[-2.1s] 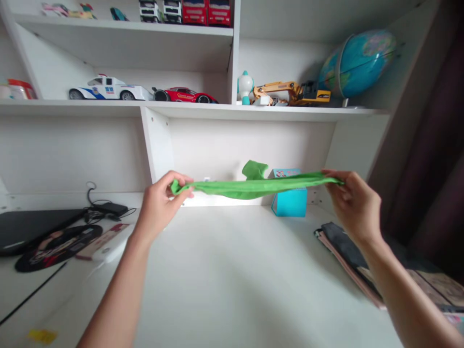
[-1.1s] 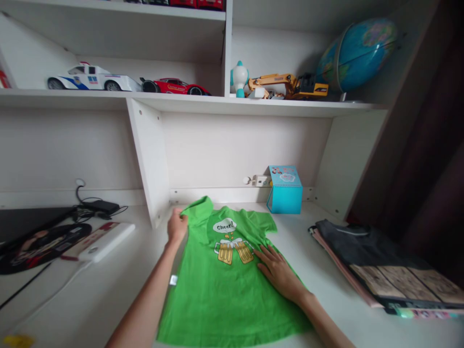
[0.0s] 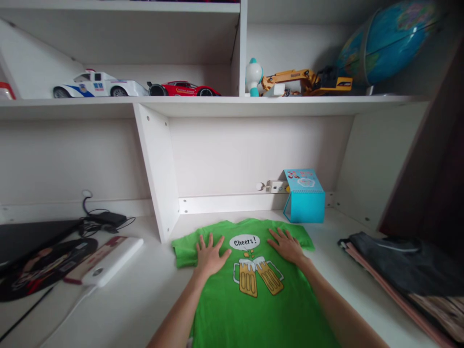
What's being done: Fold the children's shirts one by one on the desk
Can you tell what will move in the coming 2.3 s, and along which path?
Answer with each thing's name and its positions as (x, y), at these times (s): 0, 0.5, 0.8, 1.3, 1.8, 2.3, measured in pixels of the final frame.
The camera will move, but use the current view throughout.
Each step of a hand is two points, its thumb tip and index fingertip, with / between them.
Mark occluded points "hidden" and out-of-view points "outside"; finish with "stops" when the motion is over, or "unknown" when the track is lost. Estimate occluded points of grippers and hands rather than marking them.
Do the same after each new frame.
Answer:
right hand: (269, 241)/(270, 230) (227, 233)/(227, 225) (223, 233)/(223, 225) unknown

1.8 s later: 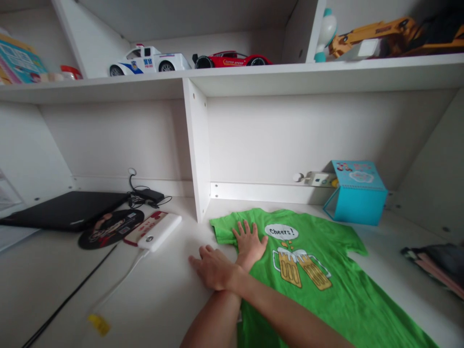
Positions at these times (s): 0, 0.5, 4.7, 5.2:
green T-shirt with beer mug print: (301, 278) (301, 278) (325, 296) (312, 285)
left hand: (268, 236)/(254, 223) (267, 237)/(254, 224) (274, 200)/(272, 203) (272, 231)/(266, 220)
right hand: (200, 273)/(190, 261) (218, 272)/(210, 267) unknown

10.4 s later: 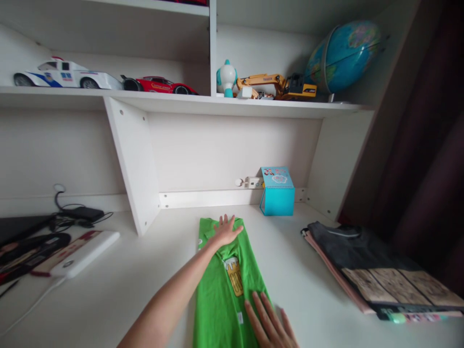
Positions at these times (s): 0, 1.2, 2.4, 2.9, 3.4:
green T-shirt with beer mug print: (228, 285) (233, 315) (234, 236) (232, 282) (246, 291)
left hand: (244, 229)/(234, 217) outside (206, 214)/(208, 209) (204, 248)/(213, 238) (217, 277)/(211, 282)

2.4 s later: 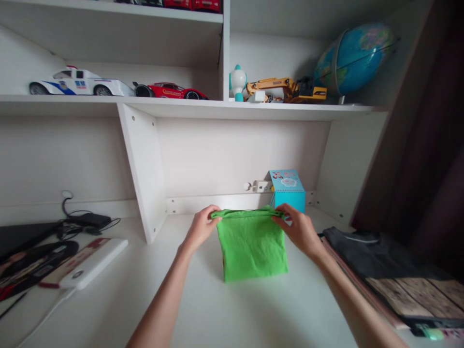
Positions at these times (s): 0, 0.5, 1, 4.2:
green T-shirt with beer mug print: (252, 244) (252, 294) (268, 304) (161, 234)
left hand: (220, 221)/(222, 215) (220, 256)/(227, 245) (236, 289)/(230, 294) outside
right hand: (272, 222)/(273, 219) (279, 285)/(266, 276) (300, 304)/(295, 294) (206, 274)/(207, 273)

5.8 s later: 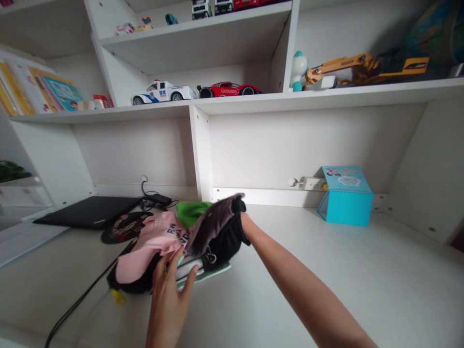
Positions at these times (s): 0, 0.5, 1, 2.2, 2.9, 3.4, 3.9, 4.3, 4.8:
green and grey striped T-shirt: (207, 271) (209, 260) (200, 235) (295, 306) (346, 338) (395, 323) (393, 303) (423, 181) (338, 297)
left hand: (195, 266)/(185, 246) (206, 269)/(207, 253) (194, 264)/(194, 264) (254, 292)/(257, 286) (398, 300)/(398, 315) (333, 227)/(347, 221) (274, 212)/(272, 193) (293, 177)/(296, 165) (305, 294)/(306, 273)

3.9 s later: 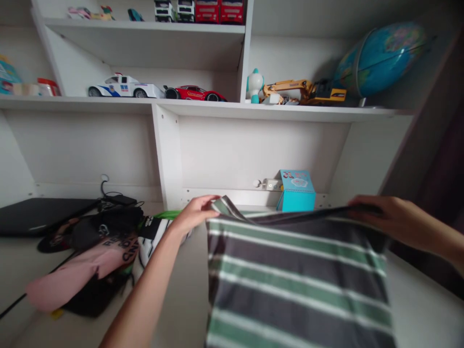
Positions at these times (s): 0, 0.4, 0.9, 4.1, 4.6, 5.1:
green and grey striped T-shirt: (297, 280) (316, 185) (267, 282) (273, 276) (276, 277) (272, 270)
left hand: (219, 211)/(222, 195) (225, 180)/(229, 170) (240, 283)/(248, 265) (250, 215)/(249, 212) (253, 215)/(250, 209) (238, 219)/(234, 212)
right hand: (399, 223)/(377, 230) (412, 167)/(411, 158) (352, 317)/(342, 304) unknown

